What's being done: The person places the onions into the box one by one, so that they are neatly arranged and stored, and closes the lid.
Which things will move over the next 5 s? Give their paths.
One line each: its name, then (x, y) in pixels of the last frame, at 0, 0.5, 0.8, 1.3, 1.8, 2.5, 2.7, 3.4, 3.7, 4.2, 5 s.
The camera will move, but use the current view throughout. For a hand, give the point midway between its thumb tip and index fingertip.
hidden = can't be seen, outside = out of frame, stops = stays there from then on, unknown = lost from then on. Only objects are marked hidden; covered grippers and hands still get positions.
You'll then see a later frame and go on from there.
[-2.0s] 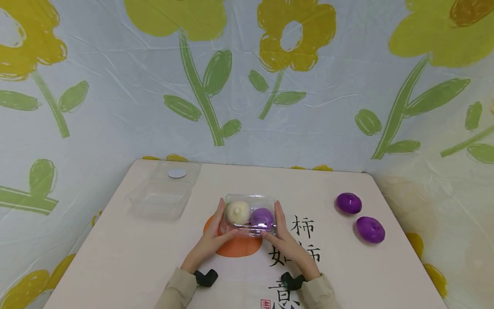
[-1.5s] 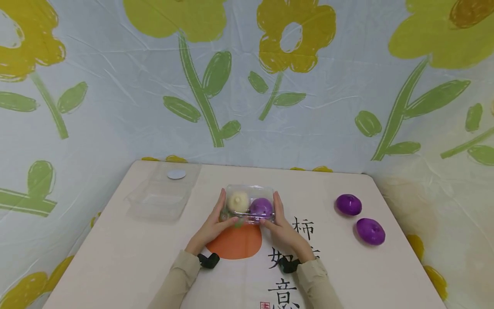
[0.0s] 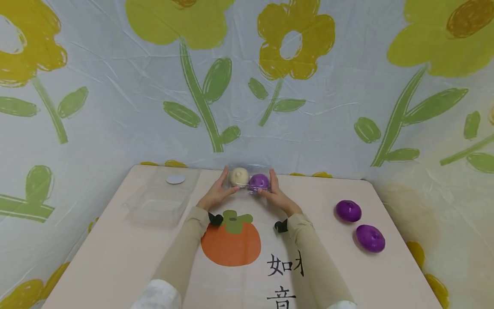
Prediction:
clear clamshell box with oval label: (163, 197) (163, 197) (163, 197) (163, 197) (163, 197) (162, 199) (162, 204) (161, 225) (165, 233) (178, 242) (219, 250)
left hand: (232, 178) (229, 174) (219, 173) (170, 185) (115, 198) (125, 205) (124, 212) (120, 241) (124, 253) (139, 269) (185, 281)
right hand: (267, 180) (271, 176) (268, 173) (225, 187) (189, 211) unknown

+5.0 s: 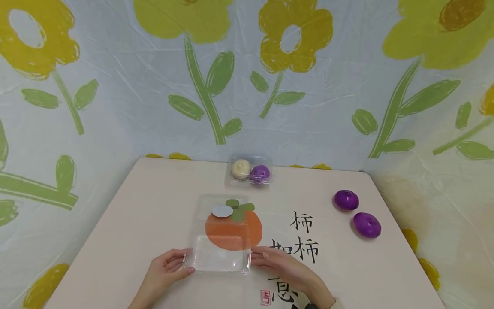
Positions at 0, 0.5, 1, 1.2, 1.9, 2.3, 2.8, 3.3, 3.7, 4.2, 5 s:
clear clamshell box with oval label: (222, 234) (241, 234) (244, 234) (244, 234) (245, 233) stops
left hand: (191, 263) (216, 261) (219, 259) (219, 252) (223, 243) stops
right hand: (258, 254) (281, 251) (285, 251) (285, 250) (277, 256) (278, 259) (281, 258) (285, 250) (320, 221) (374, 212) (374, 220)

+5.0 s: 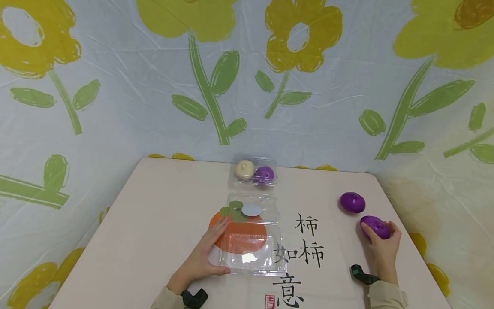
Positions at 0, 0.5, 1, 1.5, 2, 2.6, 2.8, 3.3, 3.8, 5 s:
purple onion: (375, 227) (374, 227) (369, 224) (363, 220) (347, 214) (324, 213) (314, 213) (282, 223) (256, 238) (240, 242)
right hand: (382, 223) (377, 225) (372, 221) (364, 216) (350, 211) (324, 209) (313, 210) (280, 221) (253, 237) (237, 242)

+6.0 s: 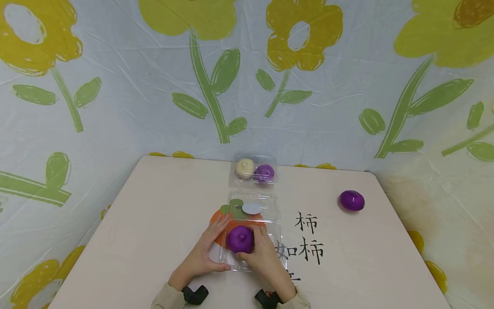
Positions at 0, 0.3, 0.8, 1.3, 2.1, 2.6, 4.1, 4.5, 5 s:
right hand: (242, 242) (243, 243) (245, 244) (244, 244) (265, 228) (307, 208) (356, 200) (357, 199) (361, 195)

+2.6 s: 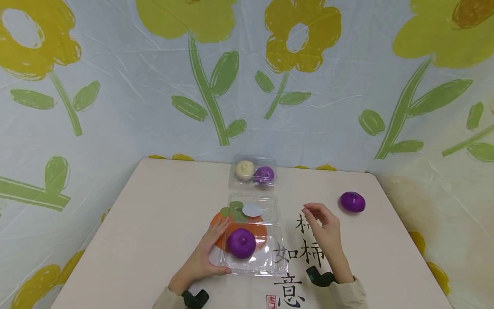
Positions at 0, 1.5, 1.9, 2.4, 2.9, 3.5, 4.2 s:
dark purple onion: (352, 202) (353, 202) (354, 202) (357, 198) (354, 194) (336, 199) (296, 226)
right hand: (307, 210) (357, 201) (358, 200) (361, 196) (356, 192) (338, 199) (296, 226)

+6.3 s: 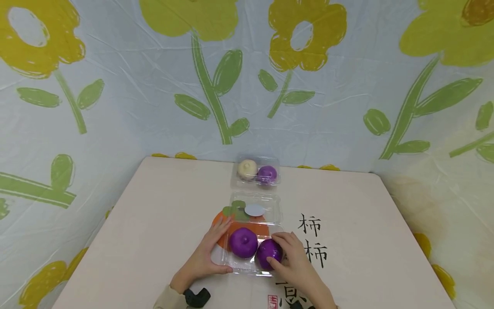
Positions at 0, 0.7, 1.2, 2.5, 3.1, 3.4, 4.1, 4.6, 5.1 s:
clear clamshell box with oval label: (254, 235) (254, 235) (254, 235) (254, 234) (255, 232) (255, 232) (255, 233) (255, 243) (255, 247)
right hand: (269, 250) (269, 252) (286, 227) (283, 225) (283, 225) (284, 226) (284, 225) (284, 228) (284, 235)

